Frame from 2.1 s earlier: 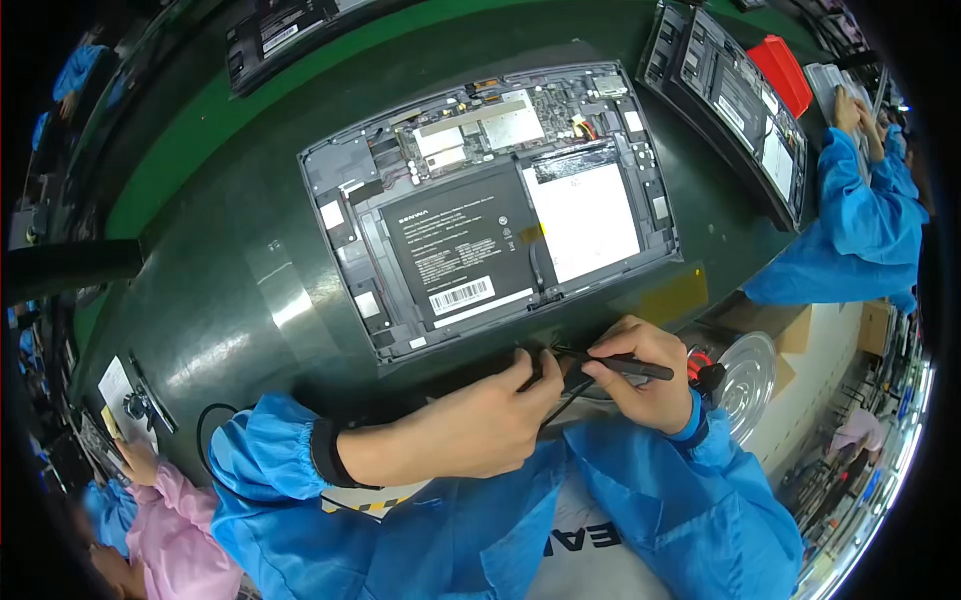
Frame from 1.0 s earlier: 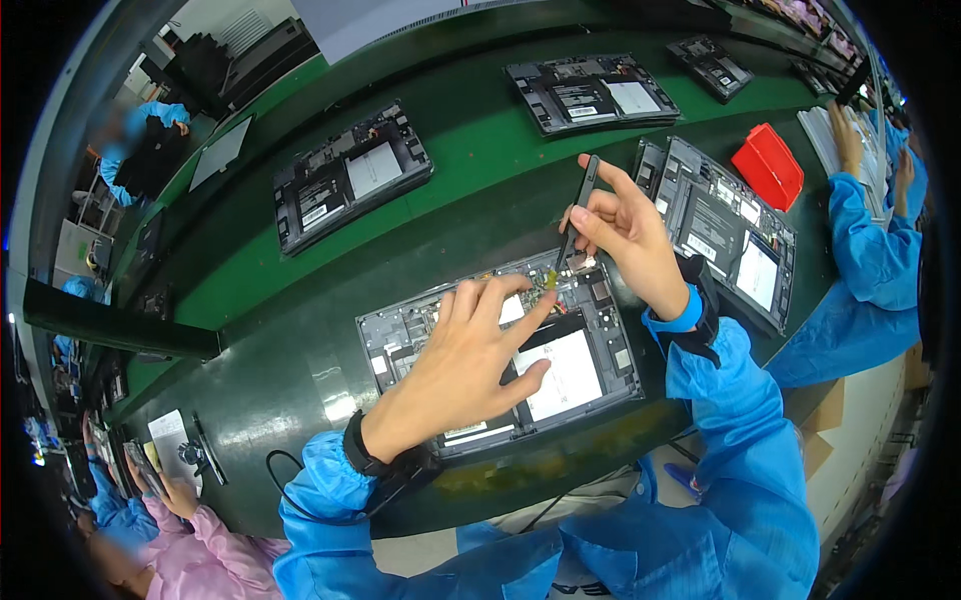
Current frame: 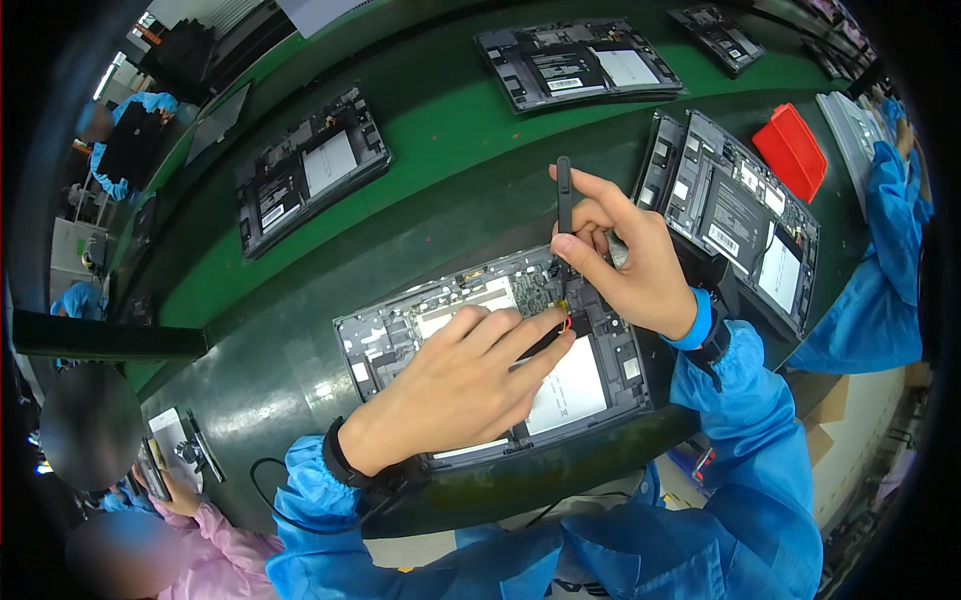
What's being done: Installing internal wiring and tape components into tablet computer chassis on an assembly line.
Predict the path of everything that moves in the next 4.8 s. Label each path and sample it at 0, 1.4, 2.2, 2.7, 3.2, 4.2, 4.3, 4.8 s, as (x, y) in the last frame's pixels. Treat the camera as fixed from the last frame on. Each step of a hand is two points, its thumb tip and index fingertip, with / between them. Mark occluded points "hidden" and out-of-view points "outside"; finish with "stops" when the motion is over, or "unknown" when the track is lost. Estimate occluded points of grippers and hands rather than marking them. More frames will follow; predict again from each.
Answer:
black tweezers: (565, 222) hidden hidden hidden hidden hidden (861, 396) (529, 320)
open tablet chassis: (493, 360) (304, 388) (259, 197) (218, 225) stops
open tablet chassis: (312, 171) (312, 167) (496, 61) (517, 77) (498, 42) (748, 208) stops
left hand: (524, 383)/(566, 337) (289, 457)/(282, 435) (218, 239)/(220, 234) (469, 84)/(430, 87) (458, 62)/(456, 60) (568, 353)/(590, 301) (491, 419)/(515, 395) (486, 395)/(490, 364)
right hand: (560, 244)/(558, 169) (357, 141)/(364, 135) (578, 29)/(581, 45) (601, 68)/(599, 71) unknown

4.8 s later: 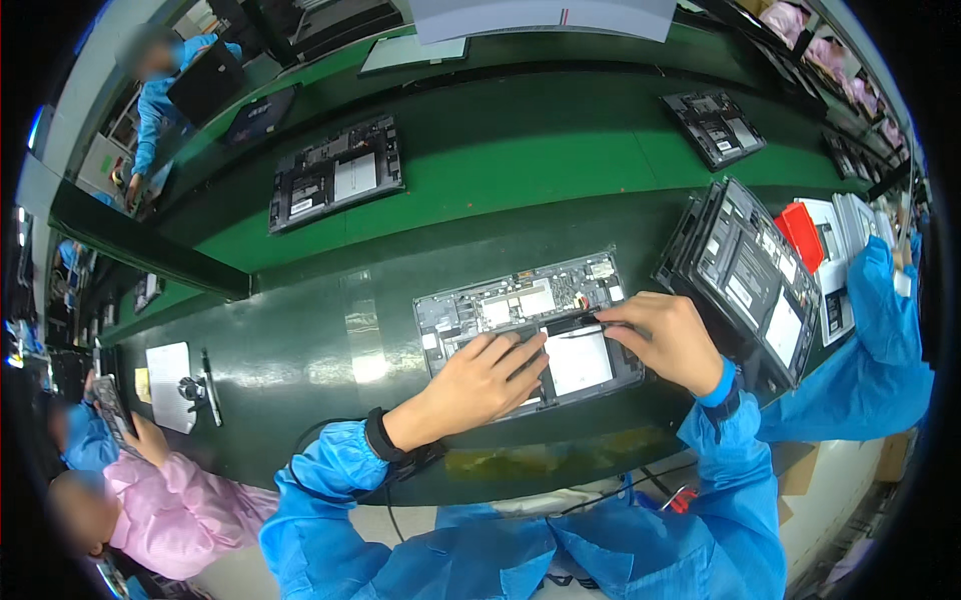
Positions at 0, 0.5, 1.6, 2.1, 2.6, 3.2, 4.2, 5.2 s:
black tweezers: (583, 325) (554, 327) (552, 326) (553, 327) (588, 311) (581, 309) (589, 286) (574, 349)
left hand: (530, 382)/(542, 355) (522, 392)/(542, 350) (517, 385)/(540, 353) (519, 386)/(542, 351) (522, 384)/(544, 347) (526, 380)/(545, 344) (526, 378)/(545, 341) (525, 375)/(543, 332)
right hand: (610, 329)/(605, 310) (582, 336)/(580, 306) (581, 328)/(574, 306) (582, 327)/(574, 306) (584, 311)/(595, 305) (571, 313)/(594, 312) (573, 293)/(595, 278) (583, 335)/(553, 313)

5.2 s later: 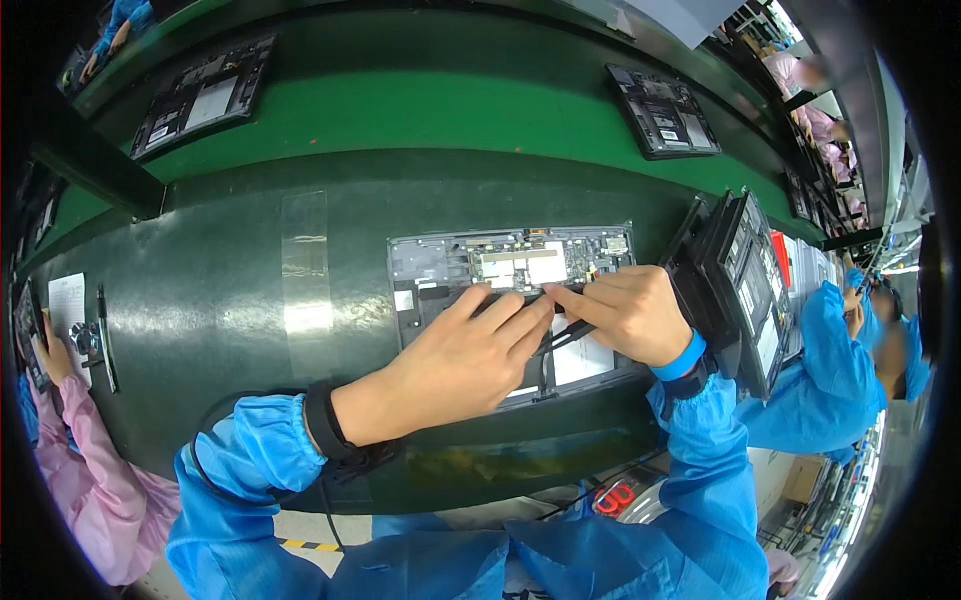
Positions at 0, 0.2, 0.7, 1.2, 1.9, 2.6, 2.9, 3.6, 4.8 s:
black tweezers: (571, 333) (567, 331) (613, 492) (640, 474) (640, 489) (633, 345) (616, 346) (633, 465) (732, 375)
left hand: (510, 359)/(543, 309) (498, 358)/(545, 311) (536, 483)/(554, 464) (517, 501)/(550, 463) (514, 499)/(552, 458) (503, 416)/(539, 369) (500, 417)/(534, 367) (508, 487)/(542, 454) (553, 393)/(580, 335)
right hand: (580, 317)/(554, 287) (582, 328)/(556, 292) (579, 501)/(600, 480) (609, 471)/(626, 462) (607, 479)/(624, 464) (607, 350)/(612, 335) (589, 352)/(592, 335) (608, 468)/(618, 457) (710, 383)/(720, 346)

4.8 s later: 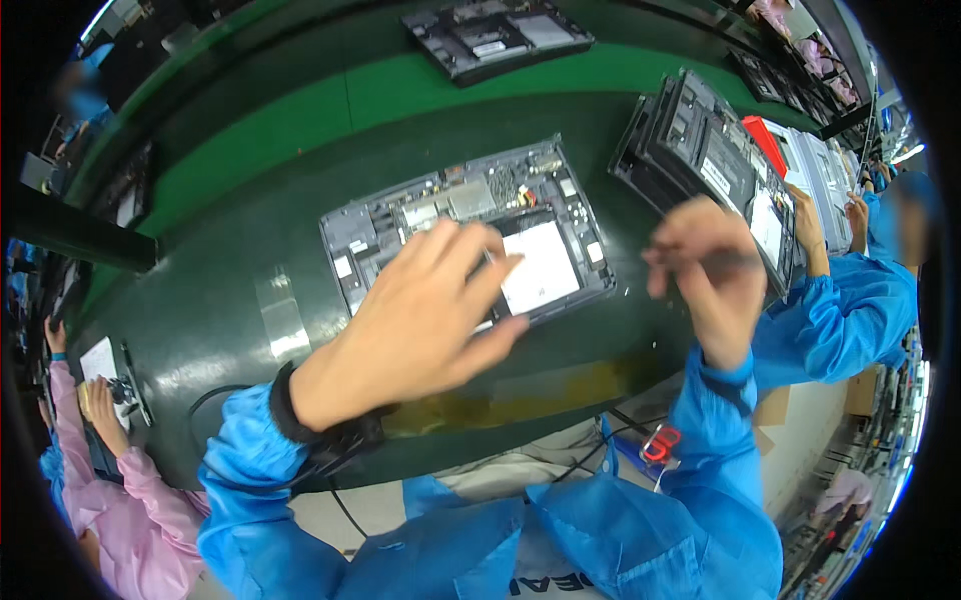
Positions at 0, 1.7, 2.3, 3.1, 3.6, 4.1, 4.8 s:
black tweezers: (703, 259) (537, 114) (531, 143) (522, 129) (565, 84) (588, 100) (539, 202)
open tablet chassis: (466, 243) (432, 269) (481, 21) (585, 50) stops
open tablet chassis: (497, 36) (497, 36) (497, 36) (393, 67) (423, 60) (401, 51) (462, 262)
left hand: (508, 326)/(516, 259) (367, 330)/(315, 272) outside (306, 80)/(305, 83) (348, 64)/(346, 73) (315, 47)/(322, 50) (466, 291)/(486, 257)
right hand: (675, 274)/(678, 230) (528, 136)/(538, 111) (521, 159)/(528, 126) (519, 149)/(525, 119) (557, 103)/(568, 86) (576, 115)/(587, 93) (545, 201)/(546, 183)

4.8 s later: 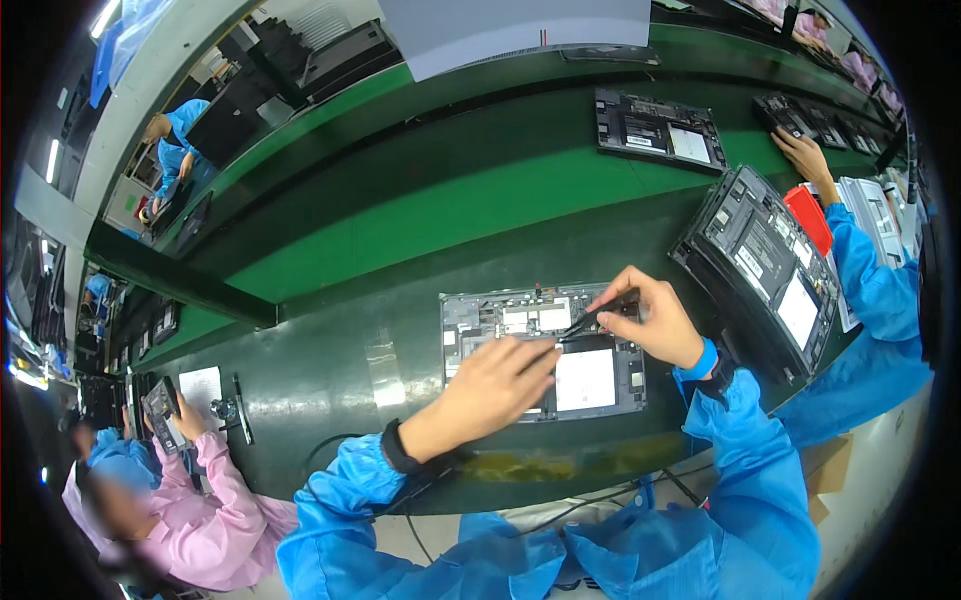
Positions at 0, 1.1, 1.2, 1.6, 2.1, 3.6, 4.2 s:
black tweezers: (598, 313) (576, 345) (577, 344) (577, 344) (577, 344) (599, 335) (570, 307)
right hand: (602, 314)/(604, 298) (596, 354)/(596, 334) (596, 354)/(595, 333) (598, 353)/(597, 333) (597, 350)/(597, 331) (591, 333)/(603, 334) (569, 335)/(579, 306)

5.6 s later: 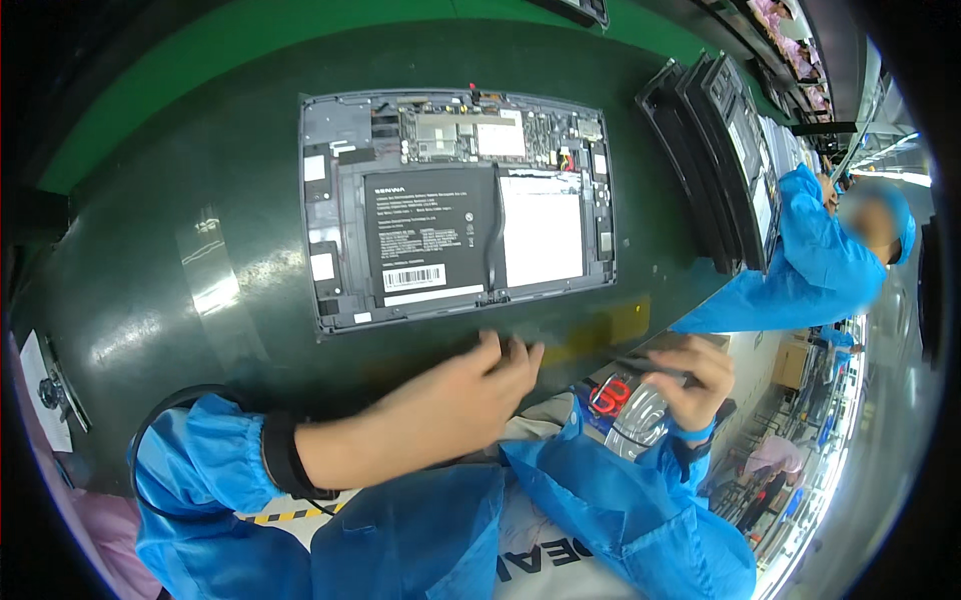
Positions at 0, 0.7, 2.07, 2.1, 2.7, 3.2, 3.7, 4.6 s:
black tweezers: (653, 366) (634, 370) (592, 260) (590, 259) (618, 270) (597, 356) (658, 351) (569, 90)
small yellow tape piece: hidden hidden (508, 233) (506, 232) (495, 234) (486, 236) (486, 236) hidden
small yellow tape piece: hidden hidden hidden hidden hidden hidden (581, 319) (536, 161)
left hand: (484, 405)/(508, 357) (510, 410)/(514, 382) (464, 330)/(491, 267) (465, 330)/(493, 266) (462, 335)/(488, 266) (475, 410)/(466, 384) (444, 410)/(440, 392) (517, 246)/(559, 199)
right hand: (634, 380)/(655, 355) (593, 389)/(602, 357) (555, 267)/(568, 240) (552, 268)/(566, 240) (585, 272)/(593, 254) (562, 362)/(578, 339) (637, 356)/(674, 322) (573, 90)/(582, 57)

